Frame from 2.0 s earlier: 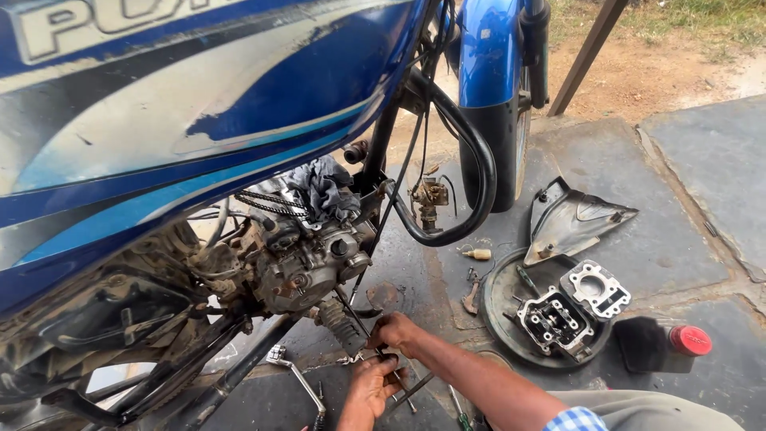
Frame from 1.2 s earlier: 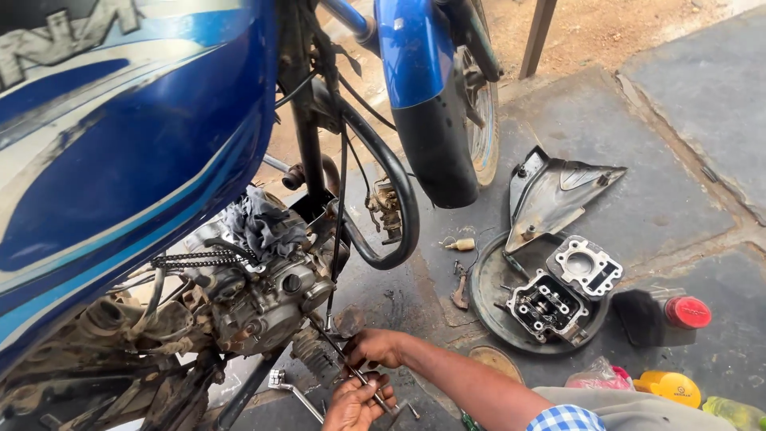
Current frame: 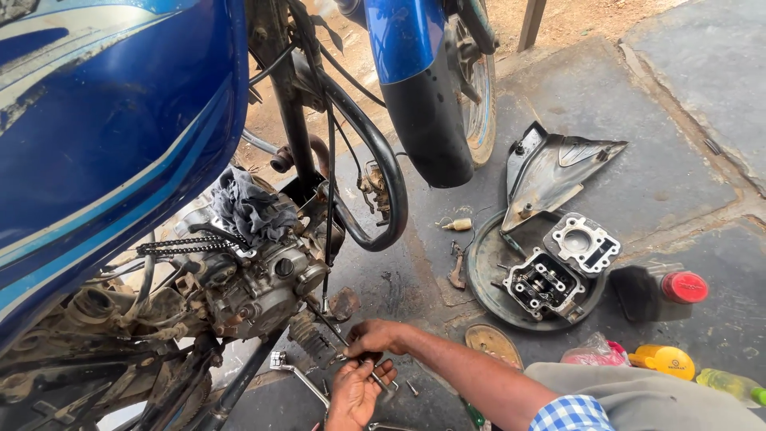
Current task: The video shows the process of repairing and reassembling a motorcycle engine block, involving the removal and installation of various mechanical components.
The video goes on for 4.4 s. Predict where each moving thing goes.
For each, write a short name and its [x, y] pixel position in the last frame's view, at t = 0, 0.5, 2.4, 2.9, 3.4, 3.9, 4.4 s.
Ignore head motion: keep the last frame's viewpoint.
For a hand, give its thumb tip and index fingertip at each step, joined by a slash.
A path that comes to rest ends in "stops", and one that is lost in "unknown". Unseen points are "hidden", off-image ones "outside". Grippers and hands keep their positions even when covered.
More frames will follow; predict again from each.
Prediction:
T-handle socket wrench: [352, 350] [379, 376] hidden hidden [361, 347] [350, 340] [343, 345]
left hand: [370, 359]/[374, 354] [400, 387]/[404, 376] unknown
right hand: [345, 354]/[348, 350] [386, 378]/[383, 378] [364, 307]/[366, 305] [392, 333]/[392, 332] [390, 376]/[382, 365] [373, 369]/[365, 358] [377, 371]/[365, 360]

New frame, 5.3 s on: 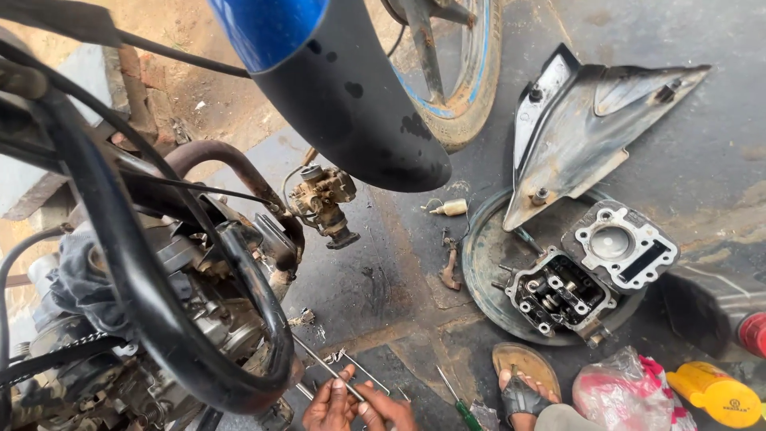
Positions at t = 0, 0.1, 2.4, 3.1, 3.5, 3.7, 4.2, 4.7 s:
T-handle socket wrench: [323, 364] [318, 364] [351, 366] [372, 346] [351, 365] [346, 368] [356, 371] [344, 390]
left hand: [336, 383]/[347, 376] [335, 387]/[346, 377] [332, 413]/[370, 387] [389, 357]/[420, 349] [365, 392]/[377, 372] [384, 407]/[386, 394] [388, 398]/[395, 394] [375, 412]/[378, 400]
right hand: [362, 405]/[359, 386] [359, 410]/[358, 389] [360, 379]/[374, 355] [359, 383]/[367, 369] [346, 390]/[357, 386] [343, 394]/[356, 388] [345, 384]/[351, 379] [327, 389]/[331, 377]

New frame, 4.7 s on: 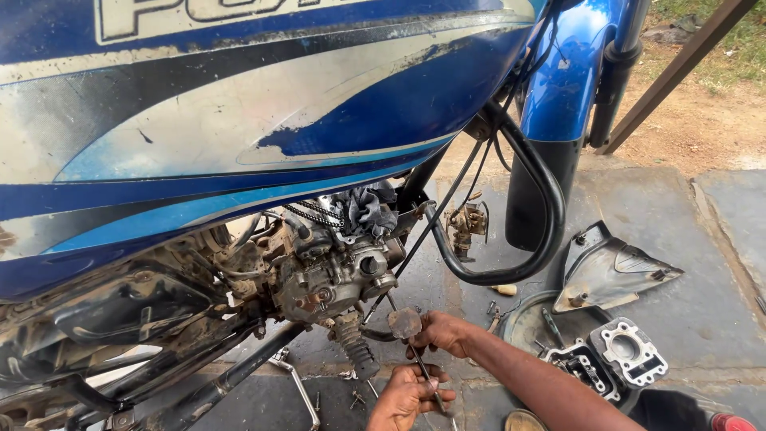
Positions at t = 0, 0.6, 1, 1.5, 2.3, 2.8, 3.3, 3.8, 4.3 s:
T-handle socket wrench: [416, 354] [420, 349] [415, 348] [417, 349] [414, 351] [407, 351] [406, 350] [404, 352] [392, 354]
left hand: [438, 379]/[438, 373] [436, 373]/[438, 363] [430, 366]/[431, 360] [433, 371]/[433, 367] [427, 370]/[428, 366] [417, 370]/[419, 365] [413, 371]/[417, 365] [412, 376]/[415, 368] [411, 379]/[410, 374]
right hand: [410, 345]/[407, 341] [411, 337]/[407, 331] [405, 336]/[403, 330] [399, 342]/[405, 319] [405, 338]/[404, 336] [401, 340]/[404, 339] [406, 338]/[402, 336] [402, 342]/[399, 343] [409, 325]/[401, 314]

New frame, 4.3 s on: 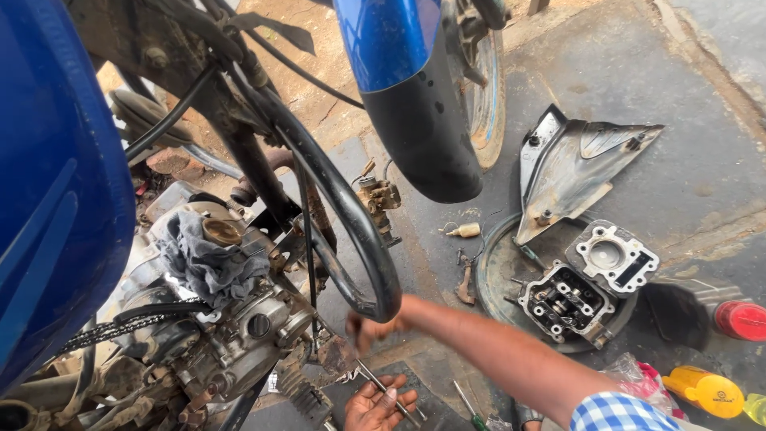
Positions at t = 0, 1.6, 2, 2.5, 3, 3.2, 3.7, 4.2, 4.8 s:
T-handle socket wrench: [366, 370] [374, 379] [349, 369] [348, 347] [351, 341] [349, 347] [341, 350] [351, 351] [344, 371]
left hand: [392, 390]/[393, 381] outside/[406, 422] [368, 381]/[369, 379] [375, 360]/[375, 359] [363, 371]/[369, 354] [362, 370]/[371, 350] [355, 364]/[365, 351] [362, 371]/[370, 354] [343, 376]/[347, 360]
right hand: [355, 353]/[352, 335] [394, 387]/[393, 391] outside [394, 410]/[386, 396] [386, 395]/[371, 362] [384, 398]/[371, 368] [383, 400]/[370, 378] [380, 398]/[376, 373] outside/[378, 400]

